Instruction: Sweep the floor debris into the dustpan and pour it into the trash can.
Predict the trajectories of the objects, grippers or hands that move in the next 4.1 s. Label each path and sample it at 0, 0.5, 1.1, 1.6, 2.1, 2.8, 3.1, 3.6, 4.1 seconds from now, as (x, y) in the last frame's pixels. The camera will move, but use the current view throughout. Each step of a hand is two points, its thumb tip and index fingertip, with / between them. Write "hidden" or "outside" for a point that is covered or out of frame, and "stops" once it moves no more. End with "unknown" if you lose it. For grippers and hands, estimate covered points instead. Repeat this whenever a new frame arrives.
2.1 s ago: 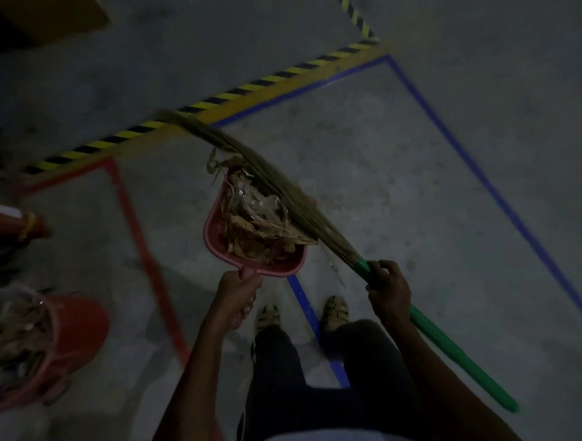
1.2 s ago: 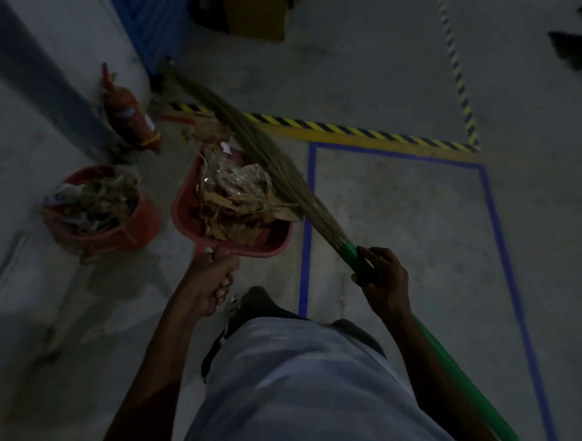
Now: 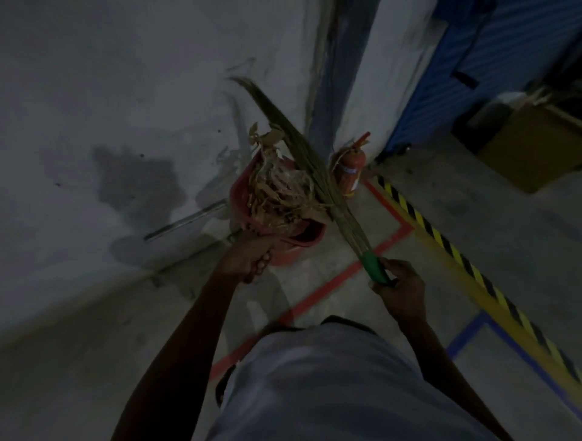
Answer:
red plastic dustpan: (276, 207) (277, 193) (268, 197) (262, 198) (256, 199) (295, 188) (319, 238) (407, 371) outside
grass broom with green handle: (356, 238) (340, 218) (322, 205) (327, 203) (326, 208) (350, 272) (358, 371) outside outside
pile of paper and plastic debris: (280, 189) (275, 198) (278, 223) stops
left hand: (280, 239)/(272, 251) (277, 220)/(272, 224) (264, 215)/(258, 209) (258, 213)/(253, 208) (252, 220)/(246, 214) (266, 221)/(257, 220) (282, 281)/(266, 280) (334, 392)/(320, 389) outside
right hand: (371, 286)/(380, 261) (359, 255)/(360, 235) (328, 228)/(334, 215) (324, 230)/(336, 218) (322, 236)/(337, 225) (326, 305)/(352, 305) (320, 410)/(350, 417) outside outside

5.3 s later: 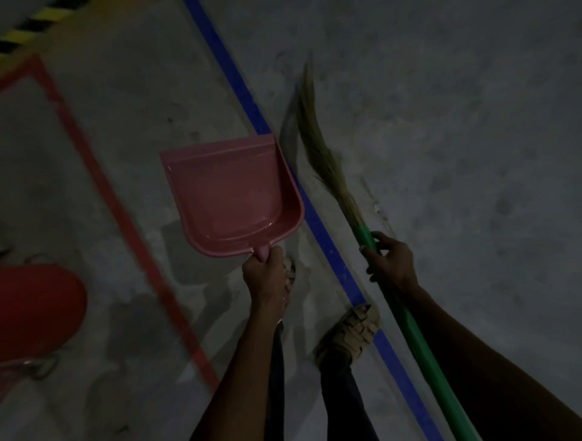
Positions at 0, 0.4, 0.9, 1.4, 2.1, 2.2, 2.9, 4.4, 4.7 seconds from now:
red plastic dustpan: (234, 197) (256, 201) (343, 214) (368, 245) (366, 264) (366, 262) (358, 259) (314, 245) (310, 247)
grass broom with green handle: (353, 215) (339, 215) (414, 298) (441, 314) (424, 299) (412, 307) (416, 301) (365, 266) (349, 275)
small paper scraps: (377, 207) (377, 207) (377, 207) (377, 207) (377, 207) (370, 213) (319, 249) (290, 249) (289, 250)
left hand: (277, 252)/(279, 264) (286, 253)/(286, 263) (345, 266)/(345, 279) (351, 289)/(350, 297) (348, 286)/(337, 290) (349, 285)/(337, 286) (334, 283)/(327, 286) (288, 271)/(282, 274) (285, 271)/(281, 274)
right hand: (363, 247)/(372, 233) (349, 239)/(352, 236) (419, 328)/(421, 328) (443, 347)/(447, 336) (417, 334)/(431, 324) (406, 342)/(418, 332) (408, 331)/(420, 321) (365, 299)/(373, 284) (357, 307)/(363, 291)

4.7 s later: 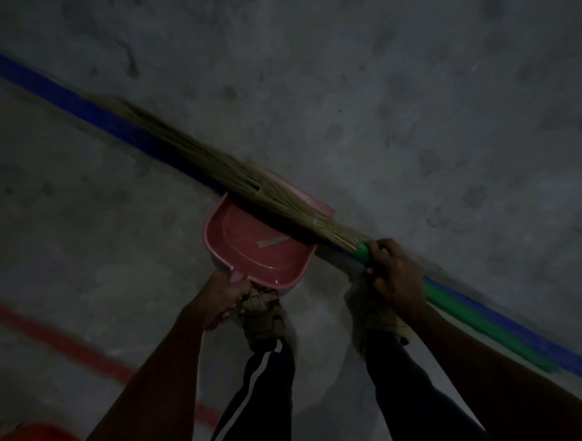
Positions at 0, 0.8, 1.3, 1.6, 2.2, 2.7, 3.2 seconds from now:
red plastic dustpan: (262, 235) (253, 236) (255, 238) (251, 247) outside hidden hidden
grass broom with green handle: (336, 236) (329, 229) (336, 236) (311, 244) (339, 98) hidden hidden
small paper scraps: (272, 241) (265, 244) (265, 245) (241, 251) outside hidden hidden
left hand: (249, 286)/(242, 297) (242, 290)/(236, 301) (243, 289)/(238, 303) (242, 298)/(230, 315) outside unknown
right hand: (371, 272)/(367, 246) (359, 264)/(356, 241) (365, 276)/(364, 250) (356, 279)/(343, 248) unknown

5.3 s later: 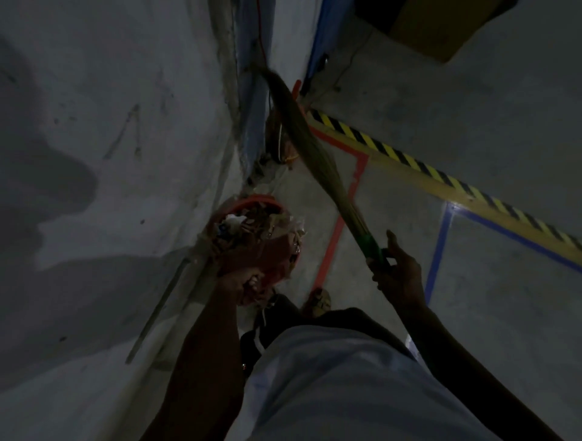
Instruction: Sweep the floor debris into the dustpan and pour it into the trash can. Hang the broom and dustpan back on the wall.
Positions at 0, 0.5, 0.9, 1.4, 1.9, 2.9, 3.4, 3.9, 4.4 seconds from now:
red plastic dustpan: hidden hidden hidden (320, 246) (395, 217) (389, 67) (431, 41) outside outside
grass broom with green handle: hidden hidden hidden (409, 213) (443, 194) (439, 140) (472, 79) (462, 27) outside

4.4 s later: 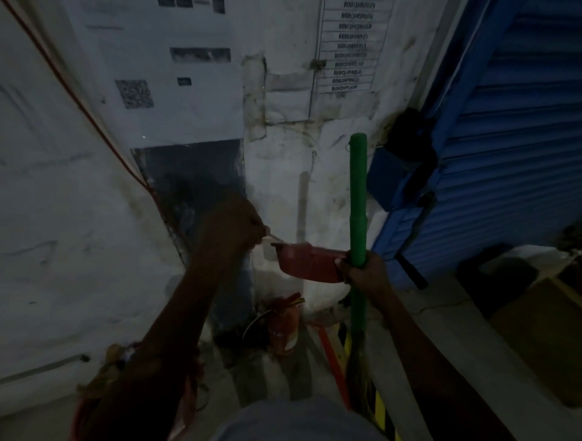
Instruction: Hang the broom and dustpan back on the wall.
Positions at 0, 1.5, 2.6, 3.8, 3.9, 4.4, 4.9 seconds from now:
red plastic dustpan: (312, 263) (298, 262) (348, 105) outside outside outside outside
grass broom with green handle: (358, 305) (339, 225) (399, 26) outside outside outside outside
left hand: (265, 228)/(261, 232) (319, 138)/(318, 139) outside outside outside outside outside
right hand: (338, 262)/(345, 269) (320, 175)/(314, 170) outside outside outside outside outside

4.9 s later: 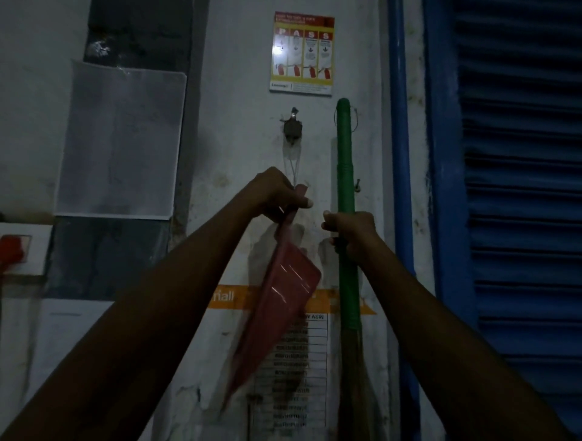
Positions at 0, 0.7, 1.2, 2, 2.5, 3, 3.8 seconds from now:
grass broom with green handle: (350, 323) (350, 346) (329, 370) (252, 428) (297, 364) (310, 309) (279, 317)
left hand: (310, 205)/(291, 204) (295, 219)/(272, 190) (329, 164)/(320, 171) (285, 239)/(281, 242) (282, 152)/(280, 161) (291, 118)/(284, 121) (286, 140)/(277, 148)
right hand: (323, 214)/(333, 220) (325, 231)/(332, 237) (297, 253)/(305, 258) (305, 178)/(301, 173) (301, 133)/(306, 125) (298, 108)/(309, 95) (310, 144)/(312, 145)

